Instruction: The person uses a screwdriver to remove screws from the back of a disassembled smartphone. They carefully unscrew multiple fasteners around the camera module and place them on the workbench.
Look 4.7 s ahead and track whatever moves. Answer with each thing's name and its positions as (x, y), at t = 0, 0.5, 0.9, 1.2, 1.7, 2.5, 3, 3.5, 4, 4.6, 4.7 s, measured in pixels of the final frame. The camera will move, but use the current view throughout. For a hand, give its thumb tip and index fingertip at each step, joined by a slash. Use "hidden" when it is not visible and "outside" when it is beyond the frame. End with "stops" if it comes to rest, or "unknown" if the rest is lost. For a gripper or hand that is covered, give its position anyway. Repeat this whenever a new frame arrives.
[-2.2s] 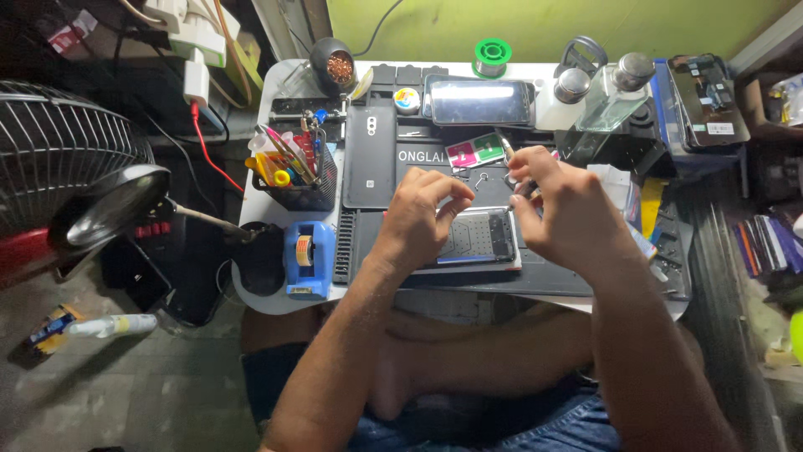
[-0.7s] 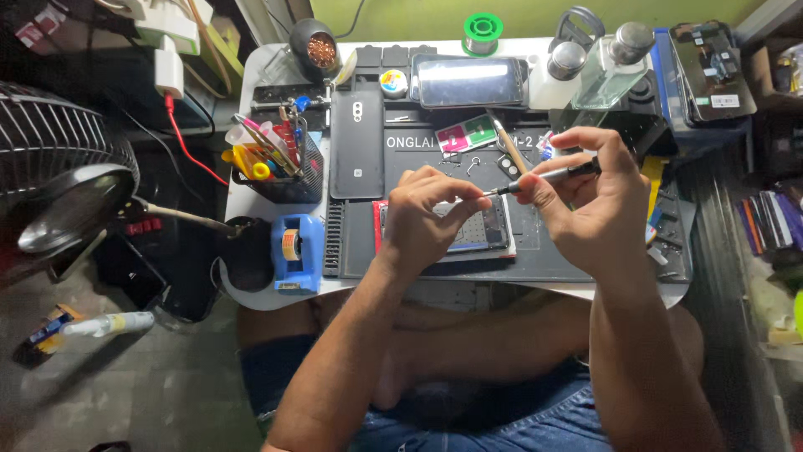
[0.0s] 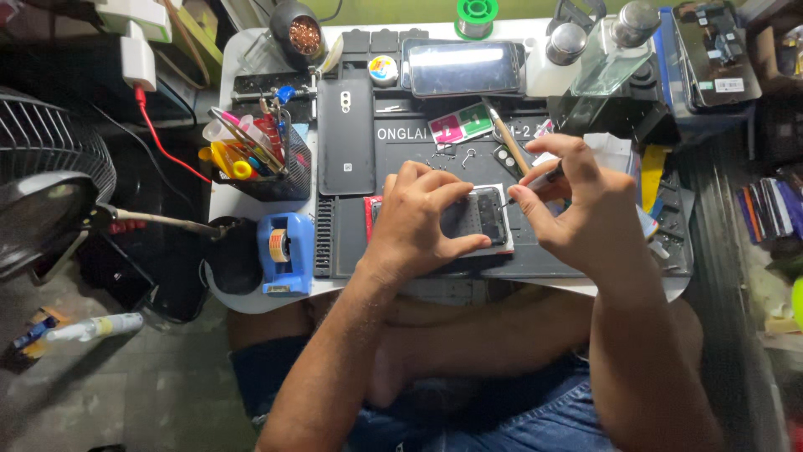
silver and black precision screwdriver: (542, 176) (534, 184) (532, 184) (533, 184) (531, 177) (521, 188) (528, 186) (531, 185) (549, 173) stops
left hand: (490, 244)/(472, 189) (430, 179)/(429, 159) (419, 162)/(427, 156) (414, 167)/(427, 169) (428, 163)/(425, 167) (443, 175)/(432, 187) (460, 199)/(456, 200) (473, 206)/(457, 205) (478, 204)/(465, 204) stops
right hand: (518, 188)/(535, 149) (518, 196)/(512, 162) (505, 196)/(516, 163) (513, 198)/(520, 163) (503, 192)/(521, 165) (505, 199)/(509, 166) (500, 197)/(517, 171) (501, 193)/(523, 170) (524, 170)/(559, 146) (526, 173)/(562, 147) (526, 171)/(568, 146)

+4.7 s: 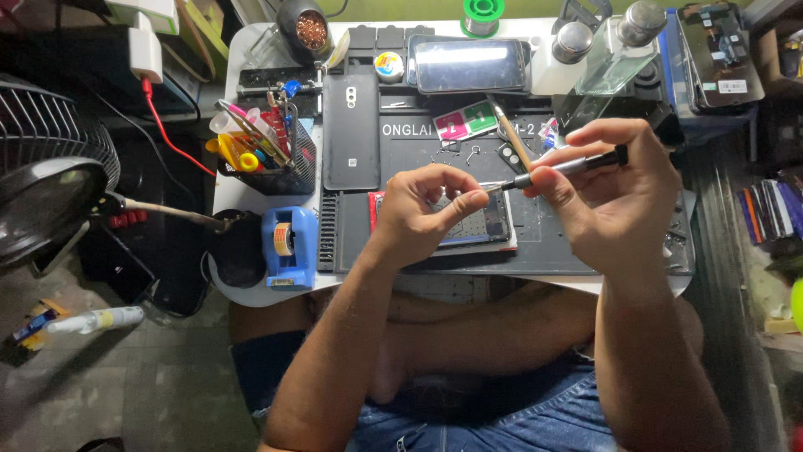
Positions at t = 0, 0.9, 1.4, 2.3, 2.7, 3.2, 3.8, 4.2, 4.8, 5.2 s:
silver and black precision screwdriver: (562, 168) (537, 175) (524, 181) (517, 178) (510, 183) (511, 182) (519, 179) (539, 162) (550, 165) (554, 169)
left hand: (484, 195)/(475, 200) (481, 255)/(469, 192) (416, 180)/(421, 155) (420, 165)/(435, 168) (421, 164)/(423, 168) (440, 158)/(428, 173) (458, 198)/(453, 202) (464, 194)/(459, 197) (465, 184)/(464, 188) (470, 186)/(472, 195)
right hand: (533, 167)/(576, 142) (507, 185)/(521, 149) (491, 194)/(506, 160) (489, 193)/(506, 163) (493, 197)/(482, 166) (492, 200)/(481, 163) (492, 195)/(498, 165) (502, 174)/(519, 142) (519, 166)/(561, 138) (520, 175)/(565, 140)

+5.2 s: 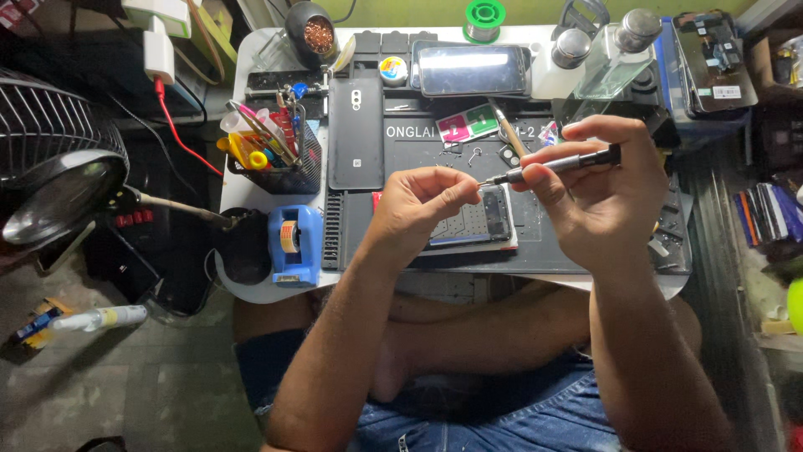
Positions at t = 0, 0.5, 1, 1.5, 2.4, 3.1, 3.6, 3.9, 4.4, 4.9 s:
silver and black precision screwdriver: (556, 166) (534, 183) (525, 195) (523, 194) (526, 192) (565, 192) (565, 185) (590, 156) (514, 162) (508, 164)
opened smartphone without back cover: (454, 217) (454, 217) (454, 217) (454, 217) (457, 217) (485, 218) (474, 220) stops
flat red and white box: (448, 246) (448, 246) (448, 246) (448, 246) (455, 246) (482, 247) (474, 249) stops
left hand: (474, 184)/(475, 193) (456, 192)/(453, 161) (433, 188)/(437, 161) (447, 261)/(445, 187) (446, 255)/(442, 192) (468, 264)/(460, 189) (439, 167)/(439, 160) (434, 162)/(429, 170) (444, 168)/(432, 162) (439, 164)/(425, 158)
right hand: (523, 172)/(566, 138) (510, 201)/(517, 164) (492, 201)/(514, 174) (492, 205)/(509, 182) (507, 214)/(503, 173) (534, 202)/(550, 174) (548, 206)/(552, 160) (554, 174)/(573, 126) (491, 166)/(532, 131) (487, 169)/(529, 133)

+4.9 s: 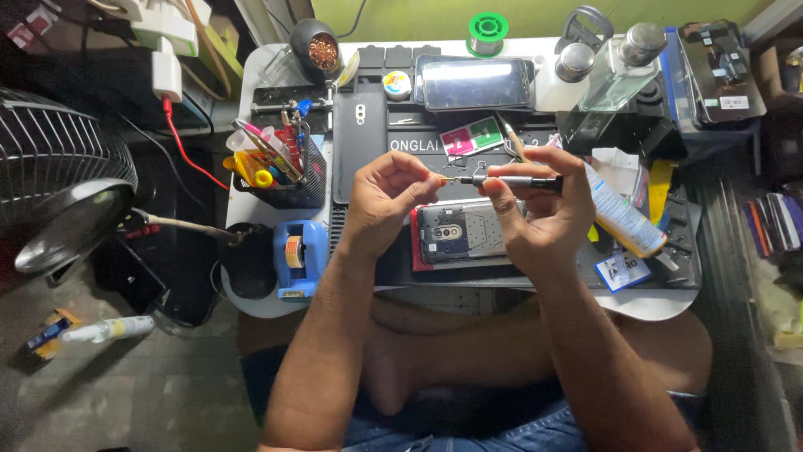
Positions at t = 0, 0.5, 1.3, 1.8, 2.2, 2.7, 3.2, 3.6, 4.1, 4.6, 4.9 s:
silver and black precision screwdriver: (511, 181) (513, 181) (512, 191) (495, 186) (484, 184) (478, 181) (479, 182) (480, 188) (484, 192) (516, 190) (516, 190)
left hand: (442, 179)/(428, 173) (441, 181)/(429, 171) (438, 178)/(423, 160) (429, 167)/(422, 160) (432, 178)/(434, 173) (441, 178)/(440, 183) (429, 186)/(427, 189) (451, 210)/(443, 202) (449, 215)/(444, 204) (459, 217)/(452, 202) (457, 213)/(447, 201)
right hand: (489, 185)/(531, 150) (482, 192)/(528, 151) (482, 194)/(511, 146) (473, 194)/(476, 146) (467, 194)/(456, 157) (460, 198)/(454, 168) (466, 197)/(455, 163) (460, 195)/(466, 169) (463, 200)/(467, 167) (489, 197)/(514, 158) (489, 194)/(517, 158)

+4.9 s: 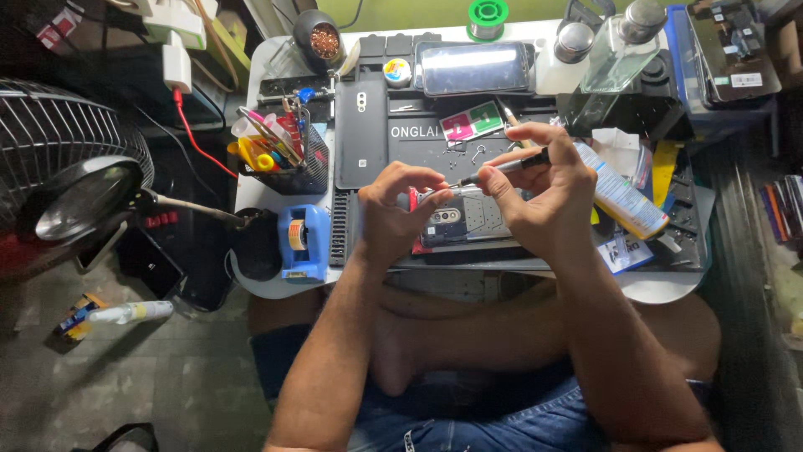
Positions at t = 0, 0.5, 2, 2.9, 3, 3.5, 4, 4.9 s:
silver and black precision screwdriver: (507, 167) (502, 168) (491, 207) (477, 206) (477, 215) (478, 211) (478, 211) (483, 202)
left hand: (452, 192)/(442, 181) (448, 191)/(440, 179) (434, 166)/(439, 156) (444, 159)/(446, 162) (442, 159)/(444, 162) (428, 161)/(420, 176) (421, 186)/(421, 186) (433, 192)/(426, 191)
right hand: (480, 171)/(508, 134) (482, 167)/(509, 132) (472, 219)/(461, 177) (467, 225)/(451, 185) (462, 226)/(447, 183) (458, 216)/(458, 186) (460, 214)/(460, 192) (467, 218)/(458, 190)

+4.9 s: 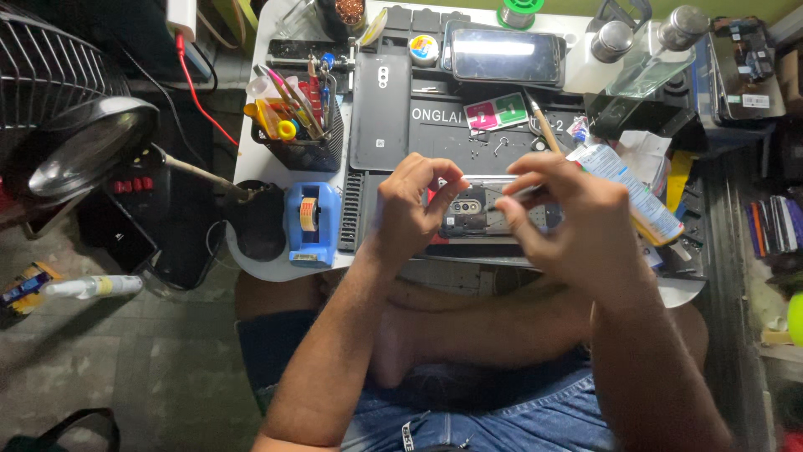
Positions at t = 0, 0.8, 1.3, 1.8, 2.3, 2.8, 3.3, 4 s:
silver and black precision screwdriver: (524, 195) (525, 172) (527, 190) (517, 193) stops
left hand: (465, 180)/(458, 178) (469, 188)/(460, 188) (447, 177)/(450, 156) (443, 171)/(452, 157) (454, 162)/(475, 159) (461, 141)/(464, 156) (454, 140)/(464, 151) (454, 188)/(444, 191)
right hand: (504, 211)/(500, 180) (497, 173)/(528, 149) (507, 193)/(516, 166) (503, 207)/(497, 162) (496, 200)/(509, 170) (496, 197)/(508, 169) (490, 194)/(508, 168) (493, 195)/(502, 176)

